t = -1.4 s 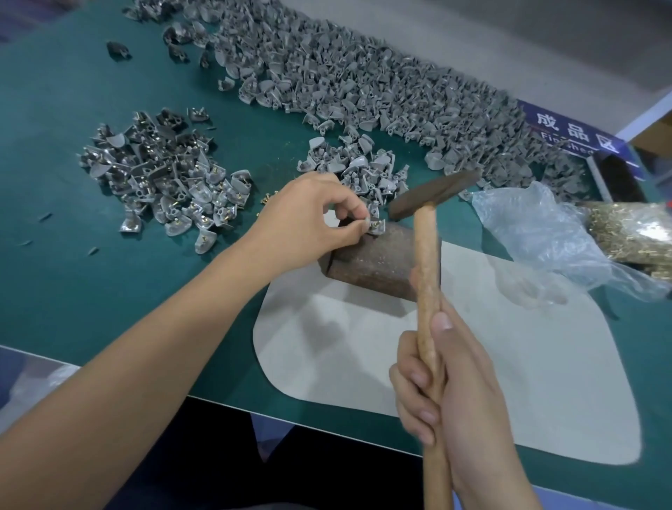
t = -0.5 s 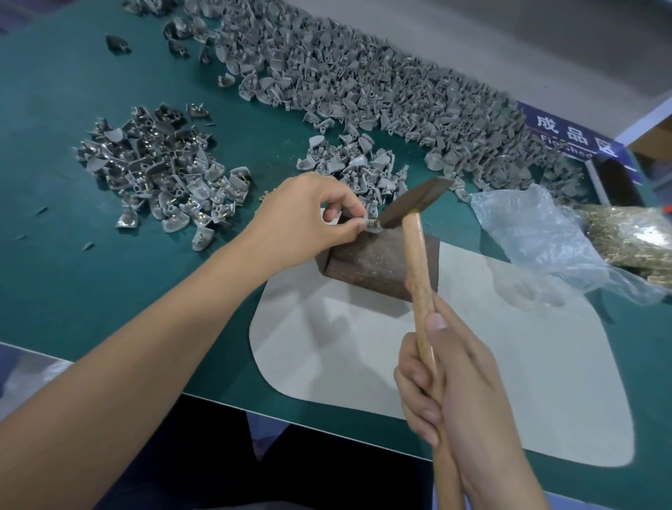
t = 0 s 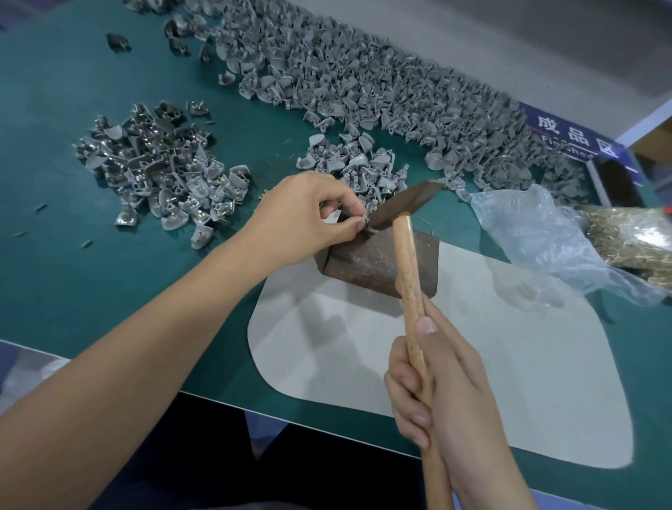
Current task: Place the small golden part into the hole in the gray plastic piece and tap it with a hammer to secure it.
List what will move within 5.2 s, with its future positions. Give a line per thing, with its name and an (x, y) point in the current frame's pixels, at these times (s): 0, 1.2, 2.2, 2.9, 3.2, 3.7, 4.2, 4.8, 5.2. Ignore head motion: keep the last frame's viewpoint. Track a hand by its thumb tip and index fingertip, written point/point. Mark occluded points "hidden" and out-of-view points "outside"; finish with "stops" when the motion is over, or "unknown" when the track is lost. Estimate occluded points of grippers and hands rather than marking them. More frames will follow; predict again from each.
wooden-handled hammer: (411, 297) (425, 292) (445, 283) (442, 283) (437, 283) (443, 284) (431, 288) (434, 285) (451, 281)
right hand: (417, 319)/(388, 284) (437, 312)/(405, 271) (443, 303)/(411, 262) (442, 302)/(415, 257) (442, 304)/(409, 263) (440, 308)/(411, 262) (437, 309)/(405, 271) (435, 310)/(409, 262) (450, 307)/(423, 257)

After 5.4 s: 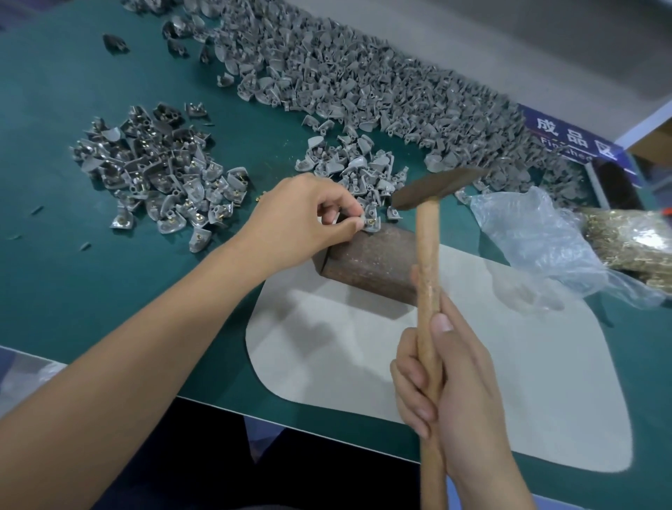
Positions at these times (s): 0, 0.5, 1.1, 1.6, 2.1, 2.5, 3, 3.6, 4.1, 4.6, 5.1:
wooden-handled hammer: (428, 294) (422, 294) (411, 299) (450, 293) (479, 316) (445, 379) stops
small gray plastic piece: (372, 224) (371, 224) (369, 231) (367, 237) (364, 224) (236, 181) hidden hidden hidden hidden hidden
left hand: (363, 218)/(358, 218) (362, 219)/(360, 219) (359, 219)/(358, 218) (341, 208)/(345, 218) (359, 220)/(361, 218) (245, 187)/(240, 168) (257, 208)/(257, 208) (364, 171)/(362, 187) (341, 207)/(355, 193) (332, 149)/(339, 134) (356, 179)/(345, 162)
right hand: (431, 313)/(406, 269) (428, 315)/(399, 272) (424, 316)/(393, 274) (459, 308)/(426, 270) (466, 329)/(473, 293) (444, 258)/(438, 235) (352, 193)/(338, 187) (385, 180)/(380, 174) (394, 181)/(390, 183) (384, 183)/(378, 188) (382, 186)/(378, 189)

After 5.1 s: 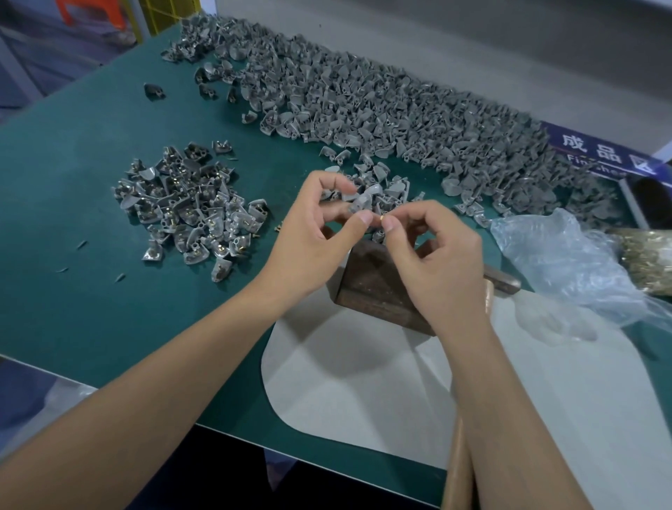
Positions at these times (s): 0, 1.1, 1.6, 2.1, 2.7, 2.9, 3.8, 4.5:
small gray plastic piece: (362, 207) (376, 214) (378, 215) (380, 221) (378, 226) (380, 229) (373, 224) (380, 218)
left hand: (368, 211)/(357, 195) (377, 219)/(381, 198) (371, 219)/(379, 203) (366, 217)/(372, 206) (366, 226)/(371, 214) (369, 229)/(373, 219) (366, 220)/(372, 214) (374, 213)/(381, 201)
right hand: (393, 218)/(389, 220) (397, 215)/(394, 215) (399, 219)/(394, 218) (394, 229)/(393, 228) (390, 230)/(387, 231) (393, 232)/(389, 235) (386, 228)/(382, 225) (396, 221)/(392, 213)

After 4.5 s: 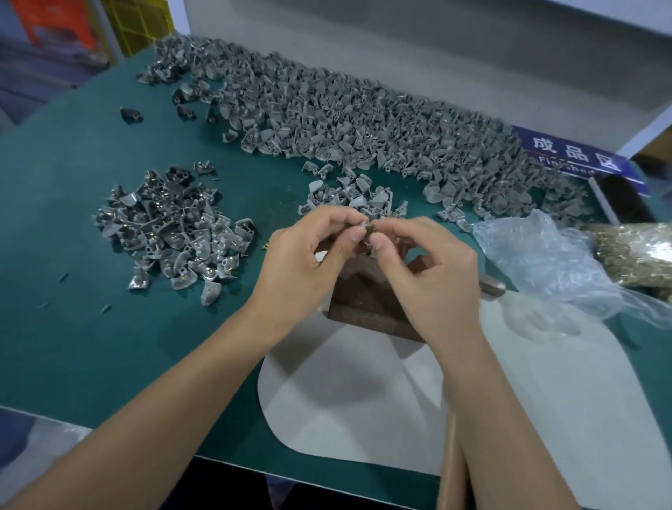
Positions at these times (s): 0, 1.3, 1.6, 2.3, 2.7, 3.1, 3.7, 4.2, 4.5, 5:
wooden-handled hammer: (453, 426) (424, 322) (426, 317) (430, 318) (419, 321) (439, 312) (426, 317) (416, 321) (427, 315) (448, 314)
small gray plastic piece: (366, 231) (377, 273) (377, 270) (377, 271) (378, 274) (377, 270) (374, 272) (376, 274) (376, 270) (371, 260)
left hand: (360, 227)/(366, 216) (364, 272)/(365, 269) (366, 273)/(363, 271) (368, 272)/(364, 269) (366, 271)/(366, 269) (369, 271)/(369, 268) (368, 270)/(368, 267) (369, 270)/(365, 266) (369, 269)/(366, 267) (372, 271)/(354, 246)
right hand: (382, 233)/(378, 225) (430, 319)/(404, 343) (430, 314)/(416, 353) (433, 324)/(408, 281) (427, 327)/(402, 281) (436, 321)/(435, 261) (432, 321)/(430, 270) (419, 319)/(419, 269) (426, 321)/(428, 266) (449, 315)/(454, 261)

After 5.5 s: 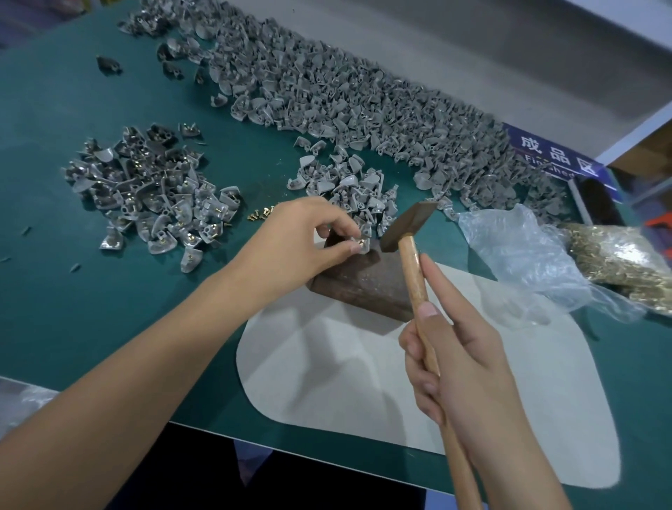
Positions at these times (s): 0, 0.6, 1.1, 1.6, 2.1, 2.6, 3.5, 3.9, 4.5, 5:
wooden-handled hammer: (418, 299) (393, 288) (396, 287) (402, 285) (402, 290) (445, 324) (429, 389) stops
small gray plastic piece: (362, 245) (359, 243) (359, 243) (359, 243) (357, 244) (321, 224) (191, 222) hidden hidden hidden
left hand: (358, 245)/(357, 235) (342, 241)/(349, 239) (346, 238)/(350, 236) (347, 237)/(351, 236) (347, 235)/(350, 235) (309, 223)/(304, 222) (208, 217)/(197, 215) (275, 209)/(276, 195) (358, 200)/(359, 195) (377, 218)/(378, 211)
right hand: (423, 302)/(424, 250) (402, 291)/(404, 240) (405, 290)/(407, 237) (411, 285)/(411, 231) (409, 292)/(406, 238) (436, 322)/(435, 312) (246, 206)/(247, 208) (333, 178)/(330, 180) (405, 228)/(405, 220) (406, 227)/(410, 217)

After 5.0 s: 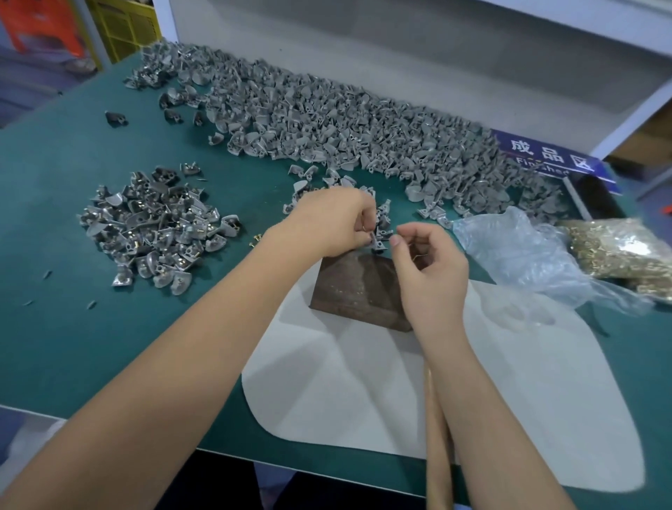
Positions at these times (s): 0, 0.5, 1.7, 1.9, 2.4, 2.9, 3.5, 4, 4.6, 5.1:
small gray plastic piece: hidden (374, 235) (372, 245) (371, 247) (369, 247) (374, 244) (374, 249) (370, 245) (369, 249) (371, 274)
small golden pin: (392, 233) (386, 240) hidden hidden hidden (380, 244) hidden hidden hidden (373, 272)
left hand: (370, 234)/(370, 227) (361, 233)/(372, 220) (363, 245)/(367, 236) (364, 249)/(369, 239) (364, 246)/(366, 238) (365, 243)/(371, 231) (365, 248)/(373, 240) (363, 245)/(368, 240) (363, 244)/(370, 240) (366, 268)/(366, 266)
right hand: (397, 240)/(399, 230) (390, 244)/(386, 226) (380, 251)/(380, 248) (380, 250)/(380, 247) (379, 252)/(379, 249) (389, 244)/(381, 240) (389, 249)/(388, 250) (379, 249)/(376, 248) (381, 251)/(376, 251) (442, 297)/(437, 288)

